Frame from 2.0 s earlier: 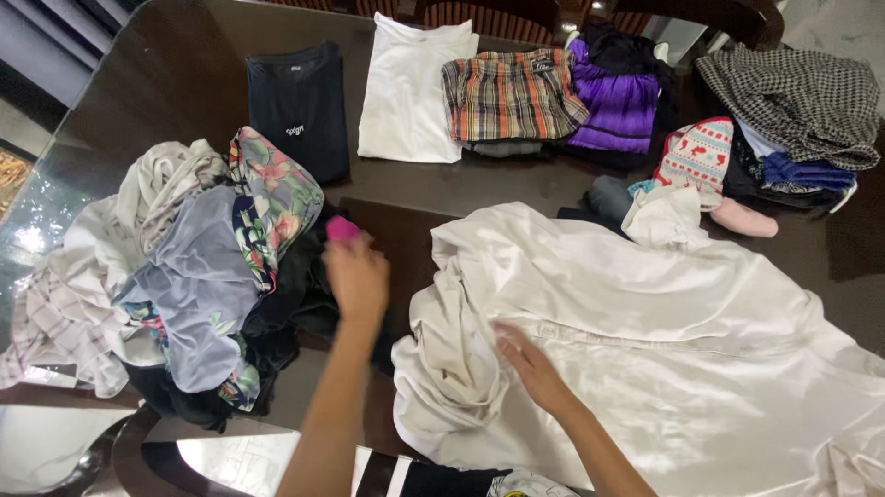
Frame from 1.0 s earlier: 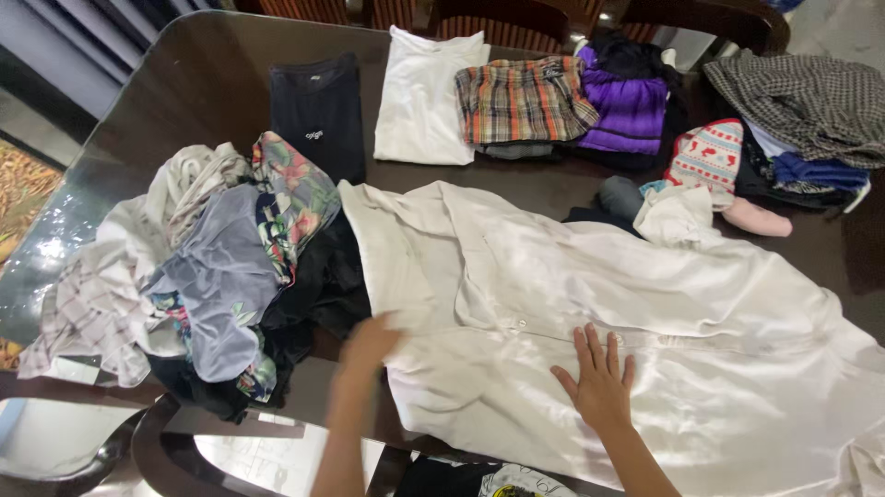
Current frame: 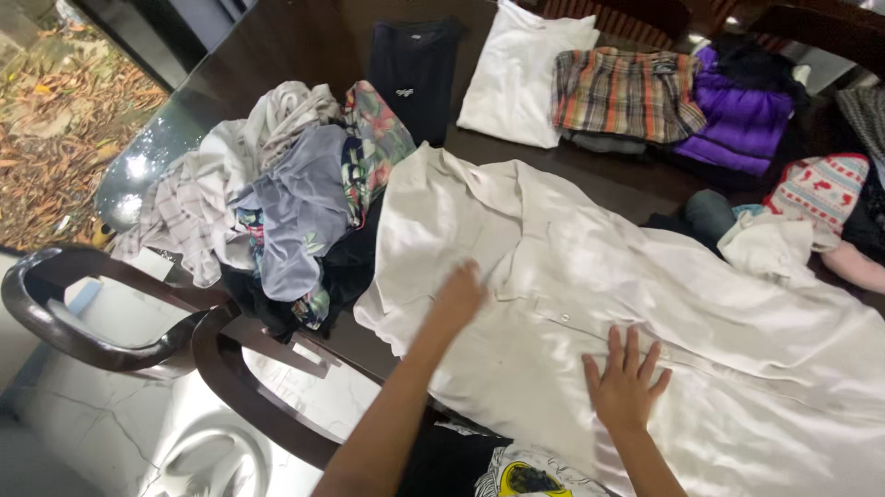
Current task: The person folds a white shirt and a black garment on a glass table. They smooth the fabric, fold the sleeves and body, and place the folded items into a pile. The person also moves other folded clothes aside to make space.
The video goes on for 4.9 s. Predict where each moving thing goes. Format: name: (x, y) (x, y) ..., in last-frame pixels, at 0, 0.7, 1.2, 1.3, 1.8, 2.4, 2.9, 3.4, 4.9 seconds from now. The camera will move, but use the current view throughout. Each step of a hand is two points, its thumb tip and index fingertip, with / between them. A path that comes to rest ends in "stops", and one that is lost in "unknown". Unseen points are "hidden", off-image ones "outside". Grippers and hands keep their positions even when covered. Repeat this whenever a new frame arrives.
white button-up shirt: (622, 331) (633, 334) (635, 353) (632, 353) (622, 353) (662, 388) (657, 379) (724, 404) (683, 386)
left hand: (485, 286)/(468, 260) (390, 242)/(385, 227) (501, 239)/(497, 238) (482, 223)/(484, 215) (440, 214)/(437, 205) (589, 345)/(592, 336) (612, 376)/(603, 364) (737, 438)/(734, 393) (835, 380)/(801, 357)
right hand: (585, 361)/(614, 330) (587, 361)/(616, 330) (563, 370)/(590, 329) (562, 372)/(591, 333) (561, 373)/(590, 331) (696, 412)/(738, 387) outside outside outside

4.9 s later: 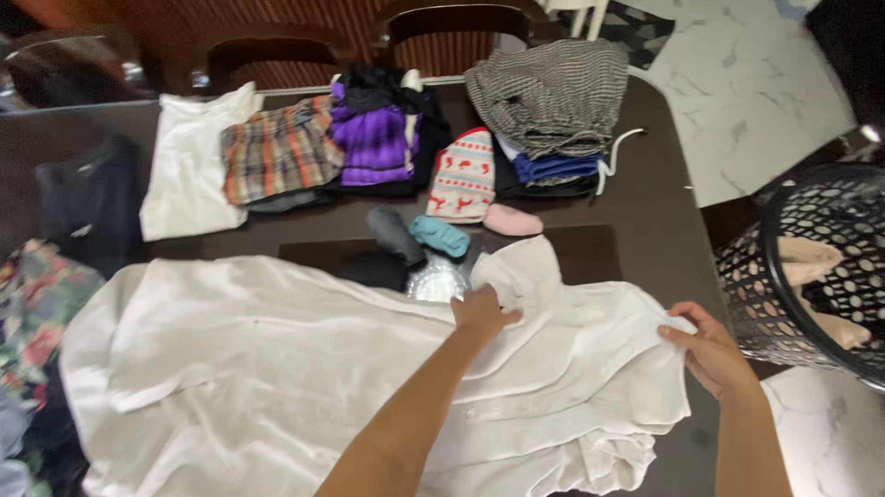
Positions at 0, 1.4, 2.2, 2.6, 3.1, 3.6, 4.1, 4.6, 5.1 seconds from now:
white button-up shirt: (380, 380) (384, 349) (172, 417) (215, 390) (237, 384) (251, 357) (172, 289) (172, 289) (277, 347)
small magenta garment: hidden hidden hidden hidden hidden (140, 339) (182, 306) (95, 269) (105, 286)
heap of unfolded clothes: (35, 359) (35, 359) (35, 359) (35, 359) (35, 359) (35, 359) (0, 354) (15, 326) outside
left hand: (513, 312)/(491, 301) (245, 455)/(224, 439) (22, 427)/(19, 430) (120, 490)/(110, 464) (137, 402)/(132, 393) (152, 379)/(162, 368) (100, 356)/(86, 330) (45, 346)/(38, 333) (165, 401)/(169, 392)
right hand: (662, 329)/(666, 315) (393, 430)/(380, 387) (203, 478)/(196, 439) outside/(184, 439) (194, 479)/(202, 431) (253, 311)/(278, 299) (162, 341)/(162, 295) (68, 317)/(47, 271) (238, 219)/(253, 190)

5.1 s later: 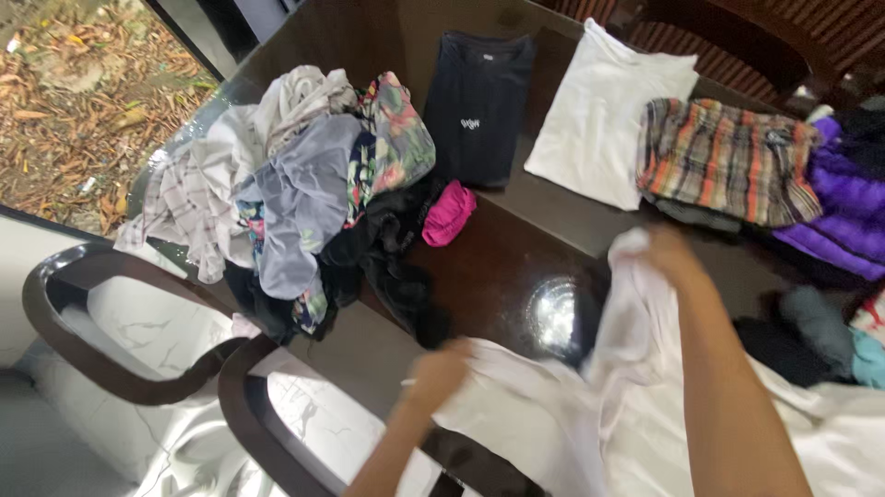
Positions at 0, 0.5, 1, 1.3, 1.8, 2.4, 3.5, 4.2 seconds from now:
white button-up shirt: (650, 421) (664, 417) (742, 471) (728, 462) (672, 424) stops
bunch of black, grey and turquoise socks: (813, 338) (813, 338) (813, 338) (813, 338) (815, 340) (816, 326) outside outside
folded orange plaid shorts: (729, 162) (729, 162) (729, 162) (729, 162) (729, 162) (729, 162) (765, 169) (763, 153)
folded purple and black garment: (849, 200) (849, 200) (849, 200) (849, 200) (849, 200) (849, 200) outside outside
left hand: (464, 364)/(465, 354) (479, 399)/(475, 357) (443, 382)/(430, 349) (602, 386)/(622, 375) (819, 371)/(805, 327) (855, 372)/(884, 347) (866, 292)/outside (830, 256)/(810, 216)
right hand: (635, 235)/(665, 214) (569, 393)/(591, 358) outside outside (851, 384)/(884, 361) (841, 359)/(874, 338) outside outside

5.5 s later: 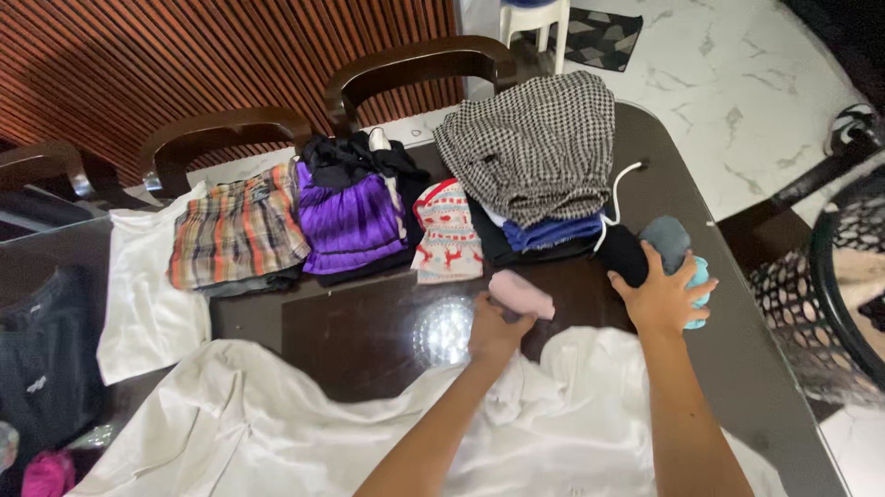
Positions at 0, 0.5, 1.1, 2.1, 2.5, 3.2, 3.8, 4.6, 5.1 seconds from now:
white button-up shirt: (415, 435) (415, 435) (430, 481) (430, 435) (365, 447) (349, 443) (366, 451) (393, 427) (385, 425)
bunch of black, grey and turquoise socks: (661, 258) (670, 237) (662, 251) stops
pale pink rolled socks: (521, 294) (608, 249) (598, 257) stops
left hand: (533, 317)/(490, 291) (621, 271)/(600, 251) (510, 402)/(513, 369) outside/(205, 486) (146, 436)/(130, 414) (58, 334)/(53, 319) (84, 464)/(73, 458) outside outside
right hand: (608, 281)/(645, 245) (629, 248)/(660, 224) (600, 396)/(606, 374) (438, 403)/(435, 375) (221, 386)/(216, 355) (127, 356)/(134, 326) (202, 463)/(204, 416) outside outside

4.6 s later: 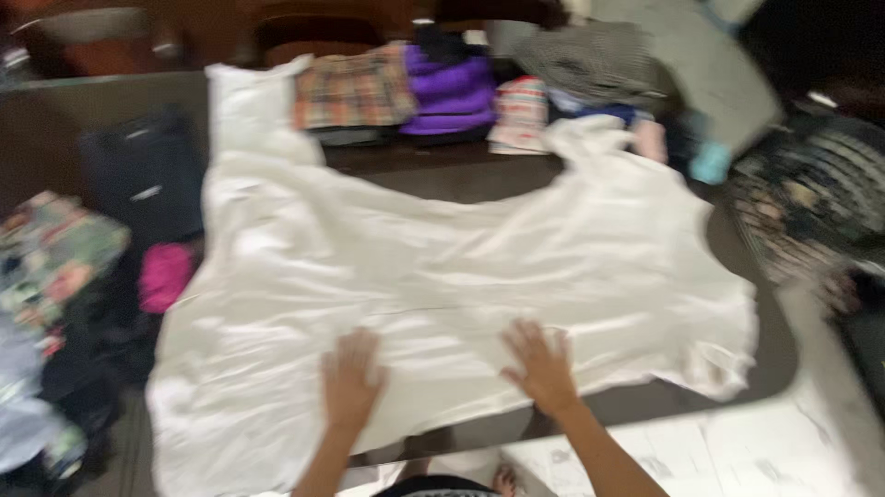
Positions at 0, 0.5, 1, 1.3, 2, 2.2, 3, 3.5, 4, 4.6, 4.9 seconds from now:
white button-up shirt: (442, 304) (470, 308) (496, 320) (503, 313) (475, 319) (472, 319) (408, 300) (402, 294) (428, 300) (510, 303) (533, 311)
left hand: (383, 376)/(371, 342) (495, 426)/(506, 403) (410, 462)/(417, 459) (394, 440)/(391, 422) (309, 333)/(291, 317) (292, 324)/(277, 310) (222, 255)/(212, 259) (236, 258)/(222, 260) (265, 257)/(241, 258) (386, 258)/(365, 264) (439, 238)/(422, 246)
right hand: (505, 374)/(509, 335) (726, 380)/(735, 382) (641, 375)/(677, 349) (572, 359)/(586, 324) (558, 332)/(577, 306) (580, 319)/(598, 298) (332, 275)/(320, 252) (362, 239)/(353, 219) (375, 250)/(363, 234) (502, 262)/(496, 244) (584, 242)/(581, 231)

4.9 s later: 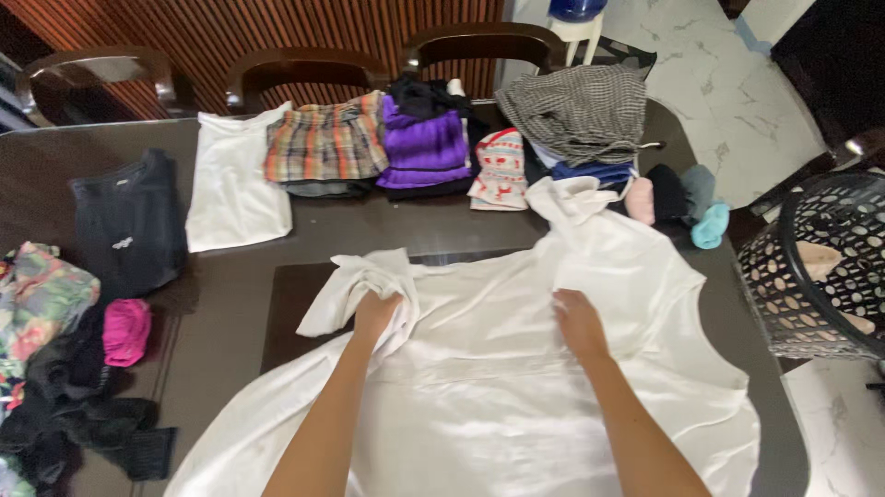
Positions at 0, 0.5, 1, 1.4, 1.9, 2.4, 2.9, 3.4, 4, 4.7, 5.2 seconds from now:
white button-up shirt: (498, 380) (525, 365) (533, 356) (539, 289) (473, 236) (456, 312) (479, 311) (509, 317) (439, 316) (433, 335) (413, 331)
left hand: (404, 296)/(389, 301) (469, 313)/(439, 293) (492, 305)/(470, 288) (342, 180)/(345, 179) (277, 256)/(262, 258) (309, 337)/(248, 346) (546, 351)/(541, 332) (351, 381)/(307, 378) (213, 407)/(205, 386) (210, 425)/(212, 413) (294, 294)/(294, 300)
right hand: (555, 308)/(552, 295) (635, 287)/(658, 257) (593, 277)/(607, 272) (700, 155)/(722, 152) (674, 260)/(679, 259) (641, 353)/(664, 348) (704, 382)/(724, 379) (469, 373)/(463, 362) (405, 395)/(392, 370) (296, 451)/(289, 436) (167, 488)/(203, 429)

